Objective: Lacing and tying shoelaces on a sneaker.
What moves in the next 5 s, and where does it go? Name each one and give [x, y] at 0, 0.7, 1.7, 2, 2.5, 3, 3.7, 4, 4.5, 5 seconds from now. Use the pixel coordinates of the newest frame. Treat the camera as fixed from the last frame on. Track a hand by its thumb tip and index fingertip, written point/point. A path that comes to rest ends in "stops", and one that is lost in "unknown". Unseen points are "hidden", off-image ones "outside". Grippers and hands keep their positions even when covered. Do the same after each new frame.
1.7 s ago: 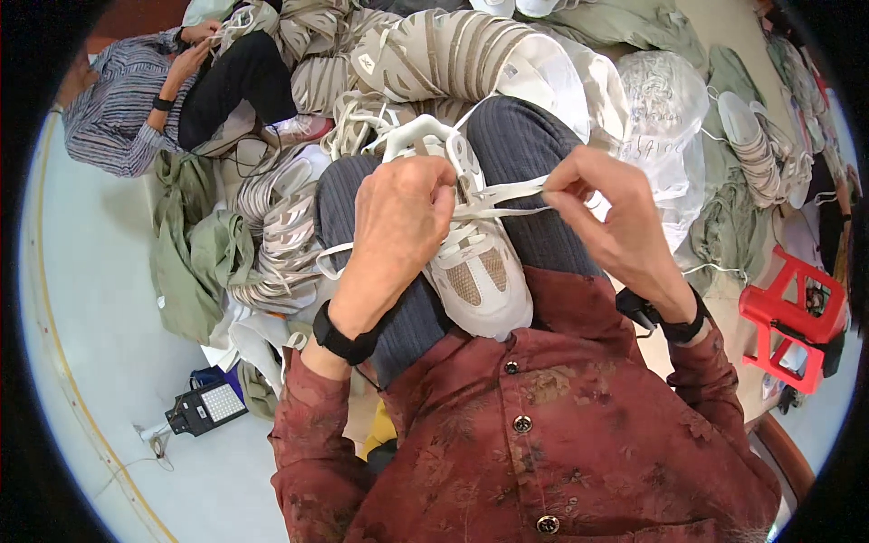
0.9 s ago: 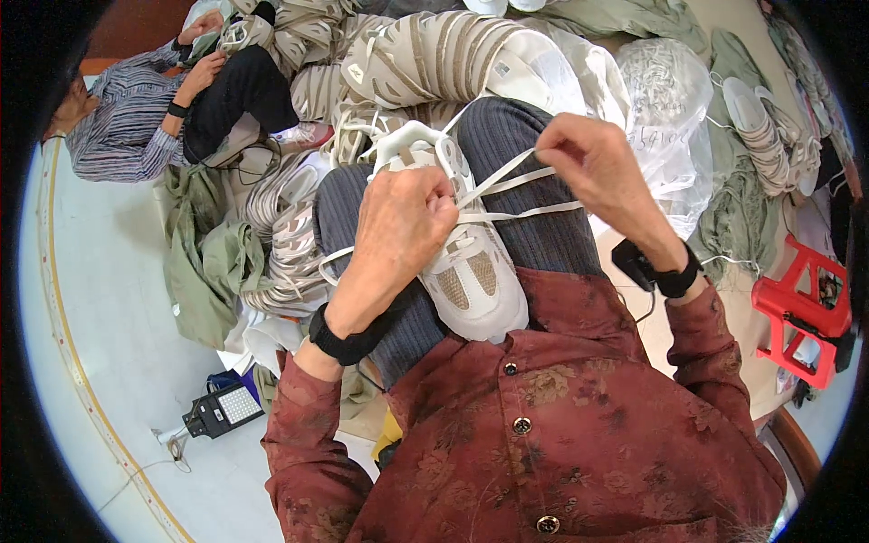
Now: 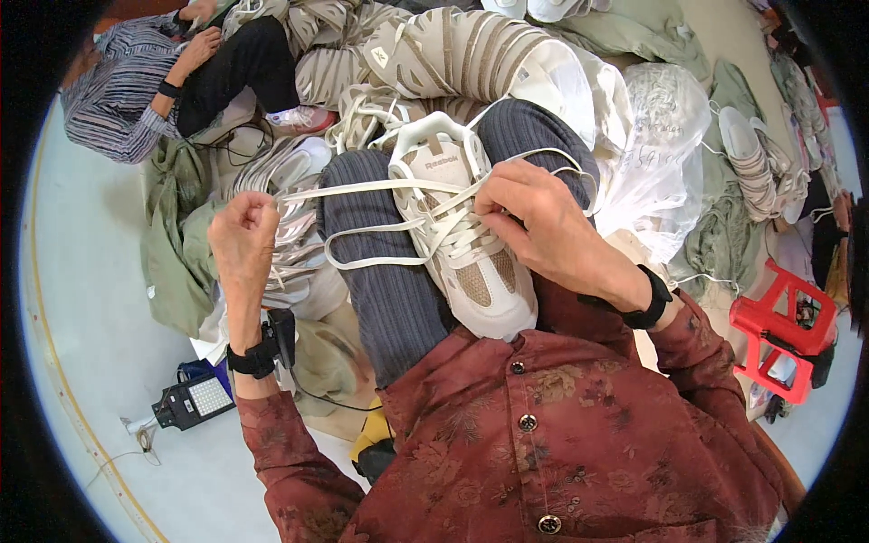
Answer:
white shoelace: [454, 214] [459, 212] [455, 209] [462, 208] [455, 210] [456, 209] [452, 208] [457, 202] [472, 202] [464, 201]
left hand: [266, 206]/[267, 205] [146, 256]/[146, 256] [422, 236]/[411, 218] [447, 225]/[437, 216] [409, 225]/[410, 232] [423, 245]/[406, 248] [396, 215]/[395, 219] [410, 184]/[412, 173] [452, 200]/[448, 174] [446, 174]/[453, 173]
right hand: [495, 218]/[493, 209] [509, 212]/[508, 200] [486, 184]/[477, 176] [486, 184]/[484, 177] [497, 158]/[495, 167] [681, 80]/[690, 92] [554, 136]/[544, 133] [466, 179]/[442, 166] [648, 84]/[610, 64] [732, 136]/[723, 121]

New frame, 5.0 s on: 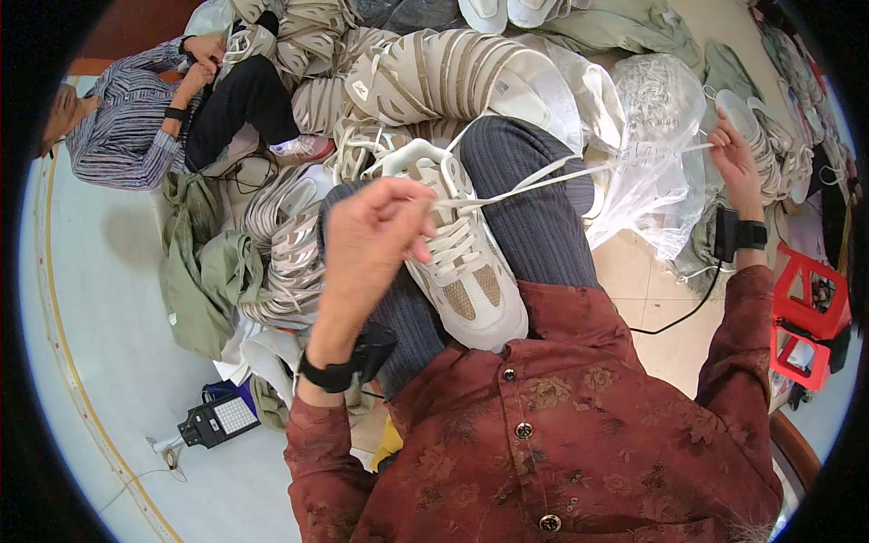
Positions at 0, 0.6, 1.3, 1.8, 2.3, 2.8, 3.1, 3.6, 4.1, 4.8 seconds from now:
white shoelace: [454, 221] [440, 239] [449, 234] [452, 236] [452, 236] [452, 235] [447, 236] [445, 239] [445, 239] [419, 237]
beige and white sneaker: [456, 251] [456, 251] [456, 251] [456, 251] [452, 254] [451, 253] [451, 252] [448, 254] [450, 253] [441, 262]
left hand: [423, 203]/[431, 200] [115, 303]/[114, 280] [171, 385]/[168, 375] [312, 322]/[312, 309] [345, 330]/[340, 319] [352, 334]/[354, 328] [354, 335]/[352, 322] [351, 335]/[349, 321] [351, 332]/[350, 317] [341, 313]/[346, 301]
right hand: [725, 121]/[714, 106] [745, 130]/[738, 122] [480, 202]/[484, 197] [495, 206]/[491, 206] [481, 210]/[480, 205] [468, 206]/[467, 207] [454, 217]/[455, 217] [445, 214]/[434, 211] [445, 216]/[438, 210] [438, 244]/[421, 234]

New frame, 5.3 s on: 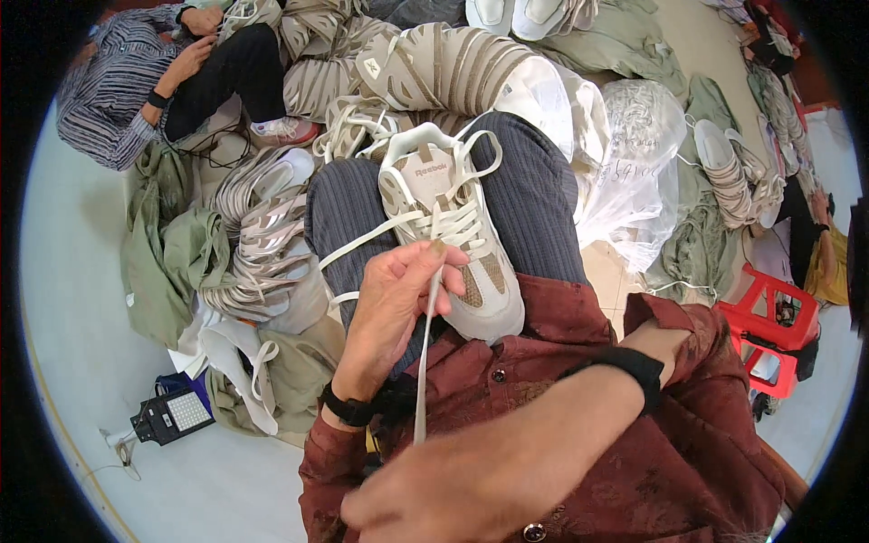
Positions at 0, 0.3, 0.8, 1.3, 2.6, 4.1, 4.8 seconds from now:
white shoelace: [437, 228] [436, 221] [433, 217] [433, 217] [420, 236] [449, 231] [453, 229]
left hand: [430, 246]/[458, 260] [379, 252]/[405, 261] [214, 298]/[229, 293] [224, 299]/[241, 293] [203, 398]/[229, 377] [401, 226]/[396, 221] [417, 214]/[408, 209]
right hand: outside [515, 225]/[507, 228] [495, 189]/[474, 169] [464, 199]/[443, 198] [449, 255]/[449, 246] [509, 277]/[509, 291] [510, 275]/[509, 288]

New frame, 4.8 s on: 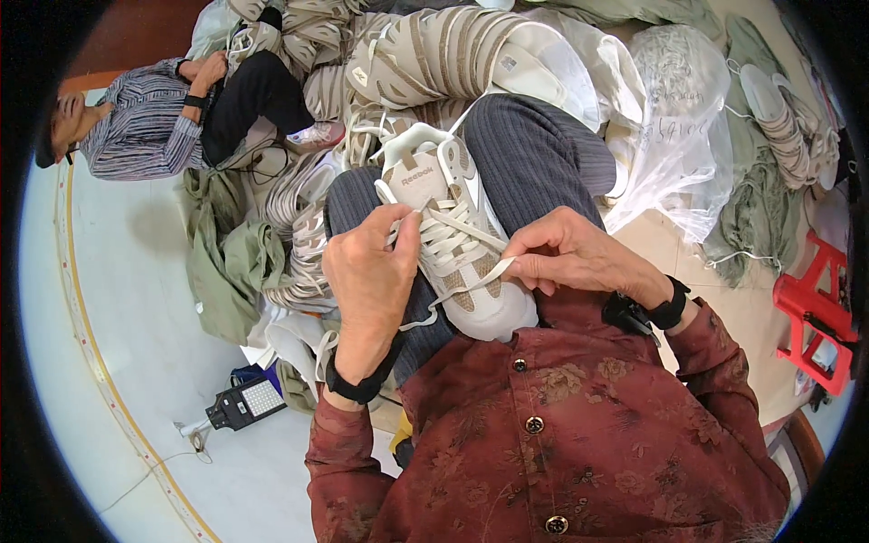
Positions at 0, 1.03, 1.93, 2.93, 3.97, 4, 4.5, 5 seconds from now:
white shoelace: [448, 231] [448, 230] [455, 231] [461, 243] [459, 246] [460, 246] [454, 231] [461, 206]
beige and white sneaker: [452, 239] [456, 238] [459, 241] [456, 237] [456, 240] [457, 240] [456, 234] [463, 223]
left hand: [413, 219]/[405, 215] [400, 217]/[393, 220] [423, 203]/[418, 209] [416, 220]/[417, 208] [418, 225]/[416, 202] [418, 224]/[416, 202] [416, 226]/[415, 201] [398, 231]/[408, 203]
right hand: [510, 272]/[515, 285] [511, 265]/[511, 278] [525, 249]/[505, 237] [444, 214]/[445, 201] [443, 213]/[438, 199] [442, 214]/[436, 200] [464, 200]/[457, 186] [676, 128]/[668, 119]

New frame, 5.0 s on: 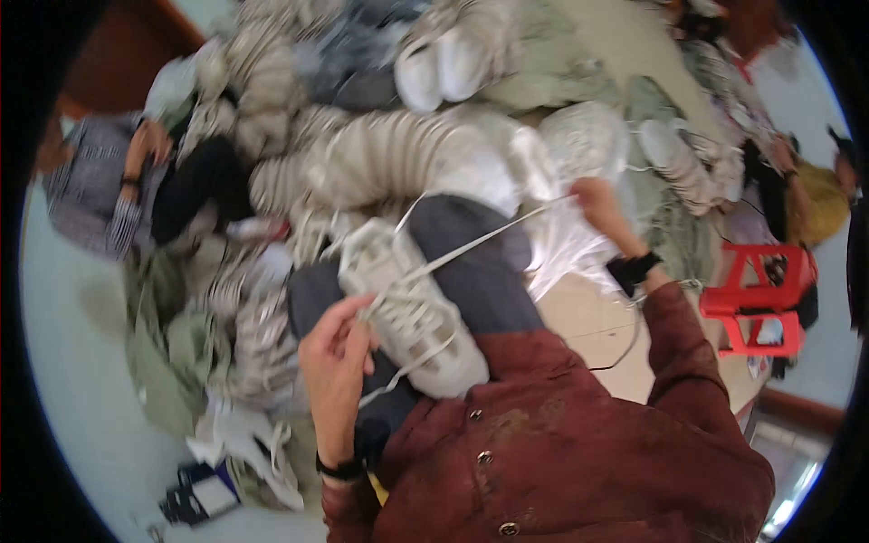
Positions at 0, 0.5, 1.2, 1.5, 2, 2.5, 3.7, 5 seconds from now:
left hand: [362, 322]/[367, 298] [362, 319]/[362, 297] [363, 324]/[386, 316] [377, 319]/[390, 297] [358, 319]/[373, 309] [332, 336]/[349, 322] [344, 311]/[338, 294] [340, 332]/[346, 351]
right hand: [579, 200]/[571, 194] [570, 225]/[562, 217] [432, 311]/[438, 310] [414, 337]/[411, 335] [426, 284]/[417, 279] [427, 280]/[427, 273] [499, 205]/[492, 209] [518, 205]/[513, 209]

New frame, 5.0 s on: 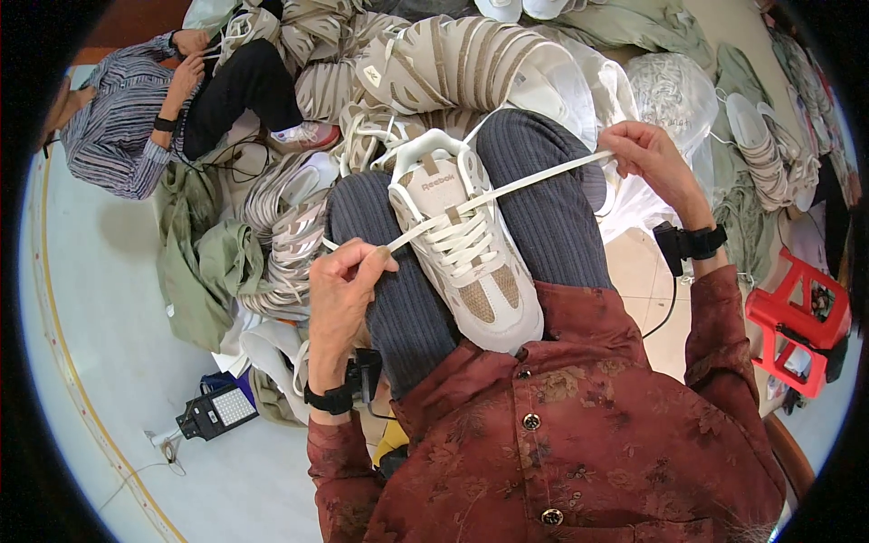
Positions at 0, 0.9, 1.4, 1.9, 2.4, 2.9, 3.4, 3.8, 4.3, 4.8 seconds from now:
white shoelace: [456, 223] [452, 224] [440, 209] [444, 221] [449, 227] [449, 231] [446, 243] [447, 244] [447, 248] [461, 232]
left hand: [386, 250]/[389, 273] [177, 361]/[184, 344] [165, 409]/[169, 392] [173, 426]/[170, 416] [239, 290]/[241, 284] [387, 223]/[395, 225] [410, 238]/[422, 248] [413, 238]/[421, 248] [413, 228]/[409, 243] [437, 248]/[426, 241]
right hand: [609, 139]/[602, 142] [710, 161]/[700, 148] [701, 167]/[699, 161] [499, 213]/[495, 203] [495, 197]/[485, 194] [485, 195]/[477, 188] [441, 212]/[450, 204] [436, 210]/[435, 204] [434, 219]/[428, 210] [469, 143]/[471, 138]

